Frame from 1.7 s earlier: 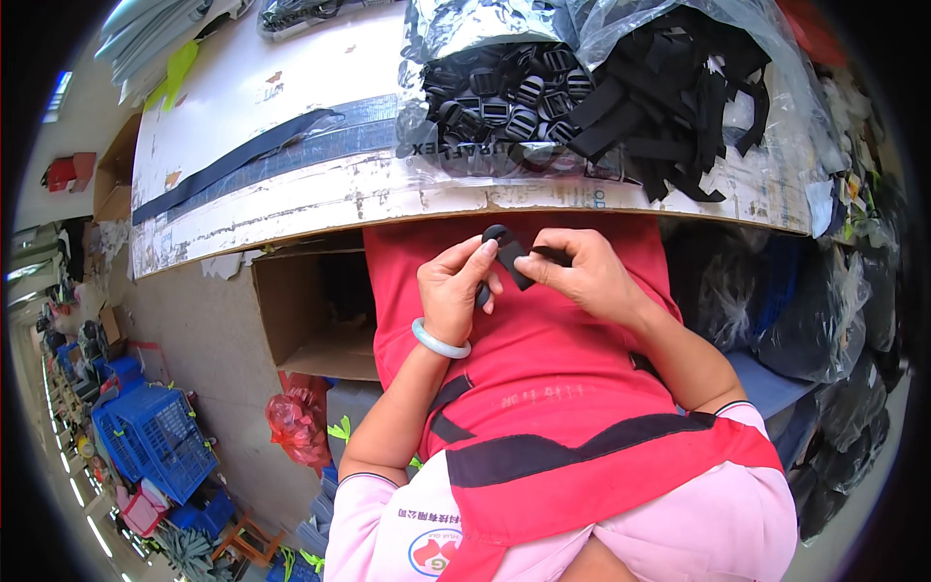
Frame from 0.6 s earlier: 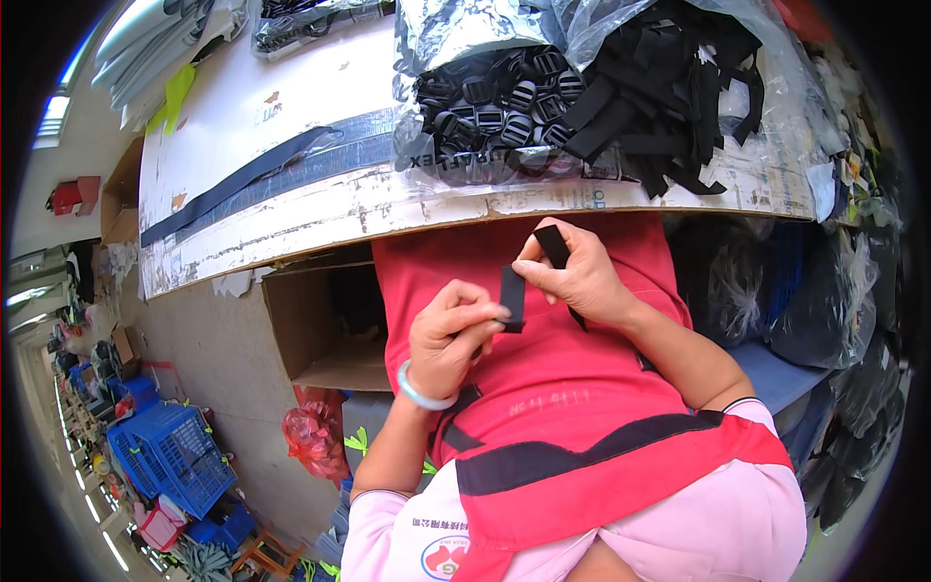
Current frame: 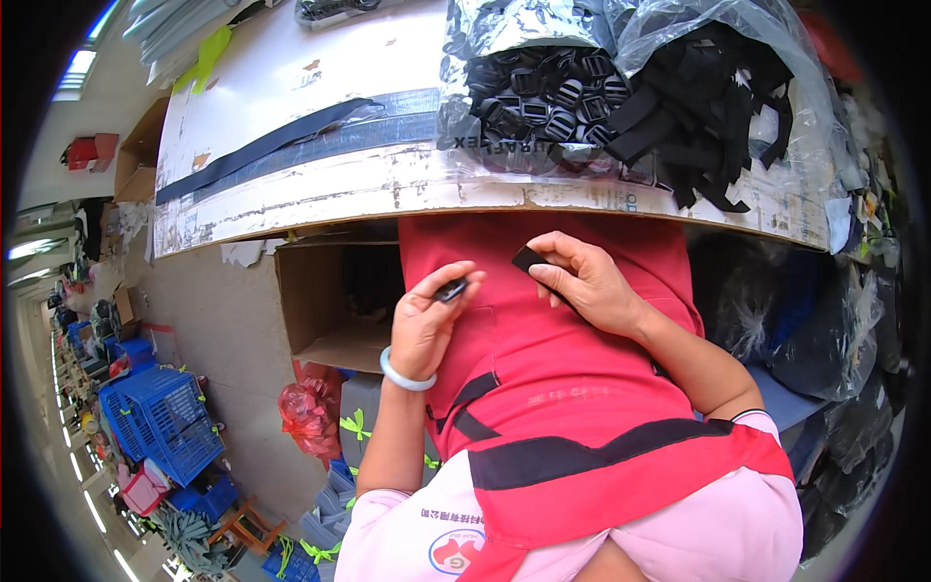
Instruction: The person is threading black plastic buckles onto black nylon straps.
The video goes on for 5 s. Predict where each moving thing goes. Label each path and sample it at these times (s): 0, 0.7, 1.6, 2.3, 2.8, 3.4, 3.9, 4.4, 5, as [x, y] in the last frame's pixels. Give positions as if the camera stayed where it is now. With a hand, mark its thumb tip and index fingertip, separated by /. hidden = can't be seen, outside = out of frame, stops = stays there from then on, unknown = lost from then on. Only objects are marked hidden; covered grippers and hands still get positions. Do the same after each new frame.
black nylon strap: [535, 266] [558, 289] [547, 262] [539, 286] [543, 277] hidden hidden hidden hidden
black plastic buckle: [451, 290] [517, 250] [527, 248] [544, 275] [544, 286] hidden hidden hidden hidden
left hand: [452, 295]/[458, 267] [515, 270]/[513, 248] [513, 247]/[523, 241] [529, 283]/[535, 267] [527, 298]/[534, 281] [364, 399]/[338, 354] outside [550, 141]/[531, 90] [499, 56]/[534, 74]
right hand: [537, 267]/[530, 271] [541, 242]/[530, 251] [555, 259]/[546, 251] [552, 261]/[544, 262] [551, 254]/[551, 243] [519, 300]/[513, 294] [519, 305]/[513, 298] [532, 290]/[526, 284] [548, 265]/[539, 258]

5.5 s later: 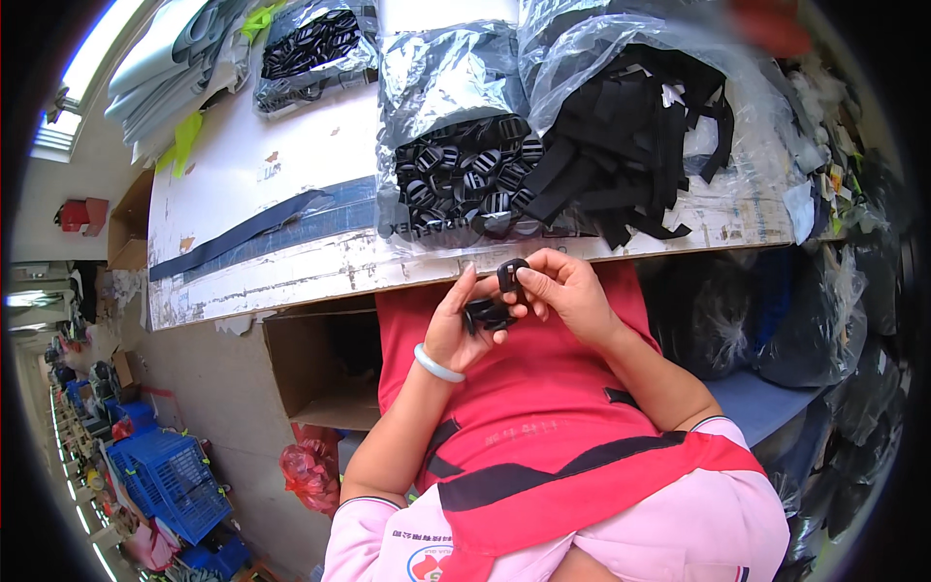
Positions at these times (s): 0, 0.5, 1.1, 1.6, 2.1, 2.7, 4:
handful of black plastic buckles: [486, 314] [491, 328] [489, 327] [477, 311] [471, 311] [485, 334] hidden
black plastic buckle: [511, 275] [514, 300] [513, 293] [511, 287] [505, 287] [509, 292] [509, 338]
black nylon strap: hidden hidden [609, 223] [557, 341] [550, 338] [542, 338] [507, 345]
left hand: [474, 267]/[508, 279] [508, 308]/[516, 284] [509, 301]/[510, 304] [505, 300]/[503, 291] [502, 304]/[498, 293] [497, 303]/[504, 294] [502, 348]/[505, 335]
right hand: [521, 274]/[514, 279] [528, 293]/[523, 311] [619, 212]/[614, 192] [531, 298]/[531, 310] [527, 295]/[528, 310] [522, 298]/[514, 293] [516, 313]/[515, 316]

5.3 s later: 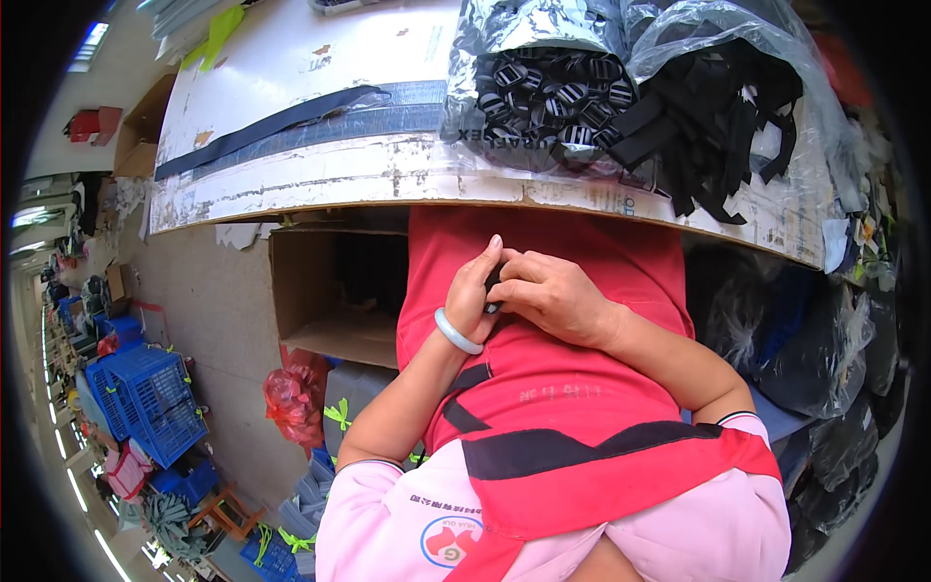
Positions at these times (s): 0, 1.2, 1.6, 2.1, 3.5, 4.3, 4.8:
handful of black plastic buckles: [493, 285] [523, 286] [530, 277] [505, 255] [521, 277] [511, 270] hidden
black plastic buckle: hidden [543, 256] [558, 252] [542, 243] [546, 233] [555, 242] [551, 282]
black nylon strap: hidden [637, 117] [577, 239] [597, 270] [566, 299] [556, 263] [544, 284]
left hand: [491, 241]/[515, 258] [537, 260]/[546, 262] [559, 263]/[567, 254] [539, 250]/[543, 241] [536, 241]/[546, 236] [546, 256]/[548, 237] [539, 292]/[548, 278]
right hand: [509, 307]/[498, 298] [639, 152]/[635, 136] [583, 222]/[583, 220] [601, 231]/[592, 231] [559, 252]/[556, 244] [572, 244]/[574, 236] [563, 268]/[554, 273]

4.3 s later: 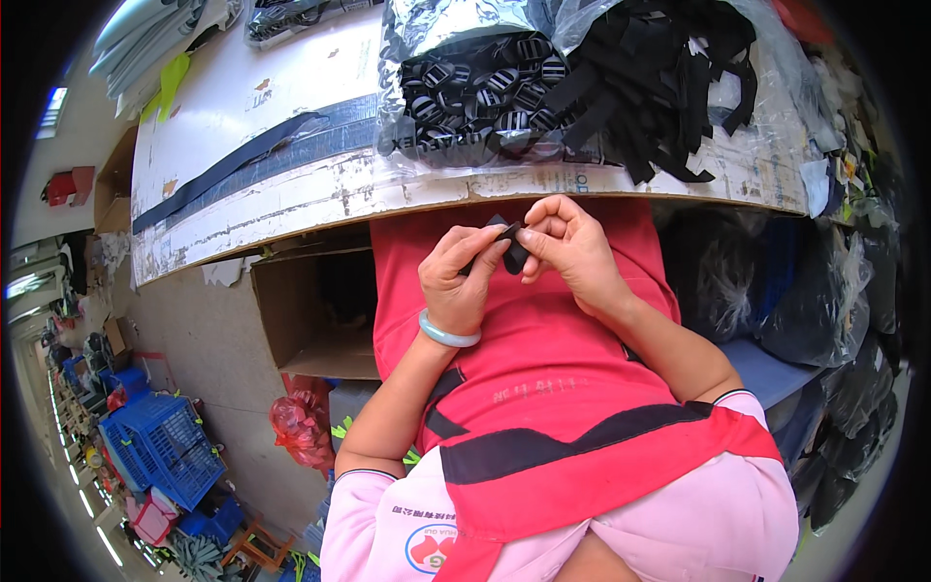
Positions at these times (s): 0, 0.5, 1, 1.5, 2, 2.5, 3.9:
handful of black plastic buckles: [467, 268] hidden hidden hidden [401, 302] [456, 294] [486, 291]
black plastic buckle: [508, 233] [509, 273] [523, 294] [494, 314] hidden hidden hidden
black nylon strap: [512, 253] [501, 277] [513, 276] [483, 278] hidden hidden hidden
black plastic buckle: hidden hidden hidden hidden hidden [460, 256] [514, 246]
left hand: [502, 248]/[499, 228] [499, 285]/[503, 270] [510, 301]/[518, 289] [479, 320]/[488, 309] [388, 268]/[393, 248] [441, 242]/[471, 256] [502, 254]/[505, 270]
right hand: [525, 232]/[528, 223] [518, 258]/[511, 264] [525, 253]/[522, 255] [487, 250]/[491, 240] [444, 285]/[431, 269] [469, 268]/[464, 267] [604, 143]/[583, 122]

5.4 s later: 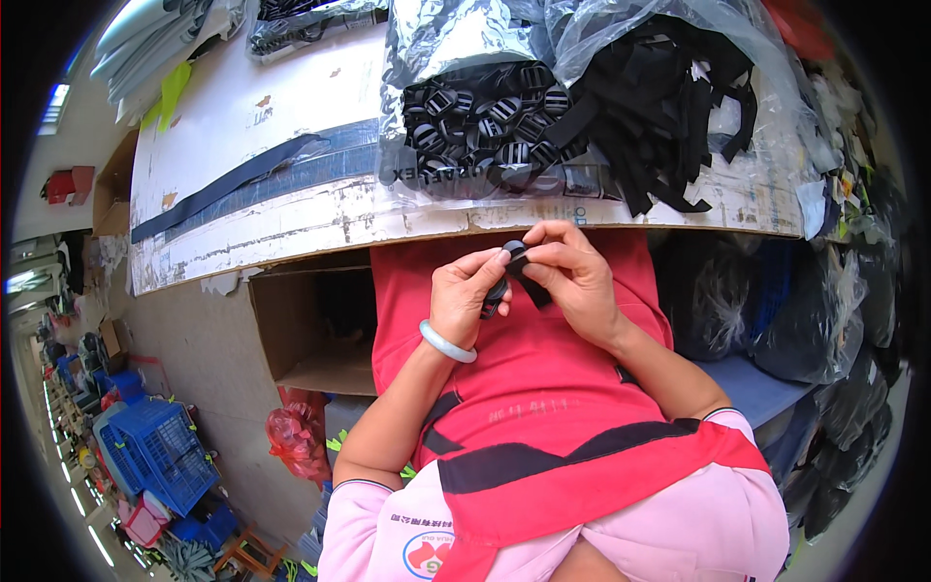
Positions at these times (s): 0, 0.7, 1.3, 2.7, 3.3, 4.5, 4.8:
handful of black plastic buckles: [493, 298] [490, 300] [487, 326] [458, 302] [454, 285] [470, 306] [458, 294]
black plastic buckle: [514, 250] [502, 258] [516, 299] hidden hidden hidden hidden
black nylon strap: [532, 284] [512, 271] [513, 293] hidden hidden hidden hidden
black plastic buckle: hidden hidden hidden [469, 260] [485, 253] [490, 255] [495, 263]
black nylon strap: [572, 121] [572, 121] [572, 121] [568, 121] [548, 287] [507, 283] [508, 282]
left hand: [503, 258]/[511, 252] [500, 273]/[501, 256] [500, 306]/[510, 297] [458, 257]/[472, 259] [483, 269]/[486, 263] [478, 263]/[487, 253] [488, 275]/[490, 261]
right hand: [526, 269]/[526, 258] [529, 253]/[526, 259] [521, 272]/[524, 263] [577, 165]/[567, 145] [524, 247]/[517, 237] [522, 281]/[515, 274] [512, 276]/[522, 283]

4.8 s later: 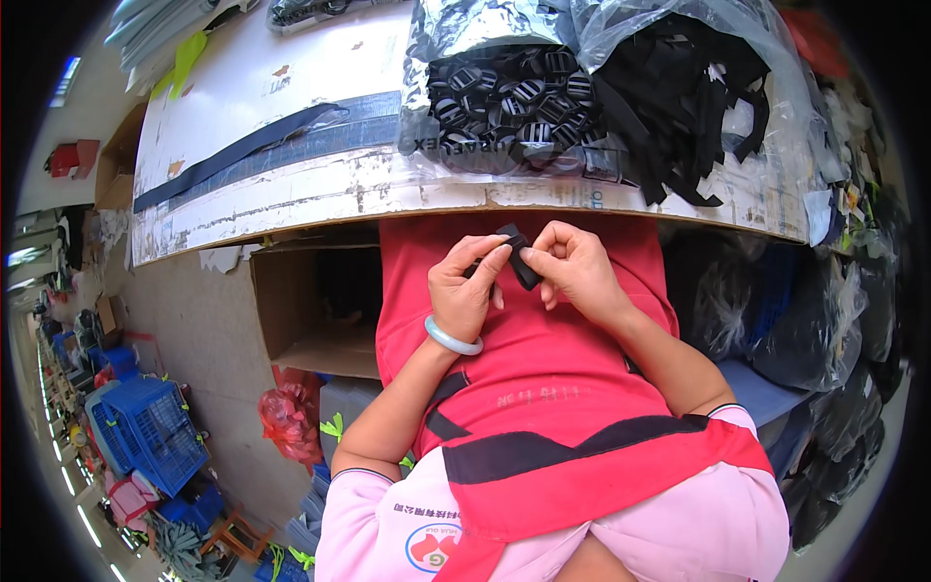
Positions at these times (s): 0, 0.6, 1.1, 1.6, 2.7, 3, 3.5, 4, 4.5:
black plastic buckle: [511, 242] [520, 273] [513, 277] [349, 297] hidden hidden hidden hidden hidden
black nylon strap: [522, 262] [518, 263] [513, 270] [367, 283] hidden hidden hidden hidden hidden
black plastic buckle: hidden hidden hidden hidden [499, 259] [495, 251] [488, 228] [506, 233] [515, 249]
black nylon strap: hidden hidden hidden hidden [612, 120] [616, 124] [544, 269] [537, 278] [528, 275]
left hand: [503, 253]/[506, 239] [508, 282]/[516, 271] [501, 284]/[509, 274] [327, 317]/[319, 288] [492, 262]/[503, 268] [486, 245]/[499, 254] [486, 240]/[497, 233] [502, 252]/[504, 235] [506, 263]/[506, 242]
right hand: [528, 255]/[537, 263] [536, 241]/[531, 244] [527, 245]/[523, 244] [487, 278]/[485, 278] [533, 246]/[535, 242] [632, 130]/[623, 108] [541, 260]/[535, 257] [534, 234]/[527, 256] [529, 230]/[518, 231]

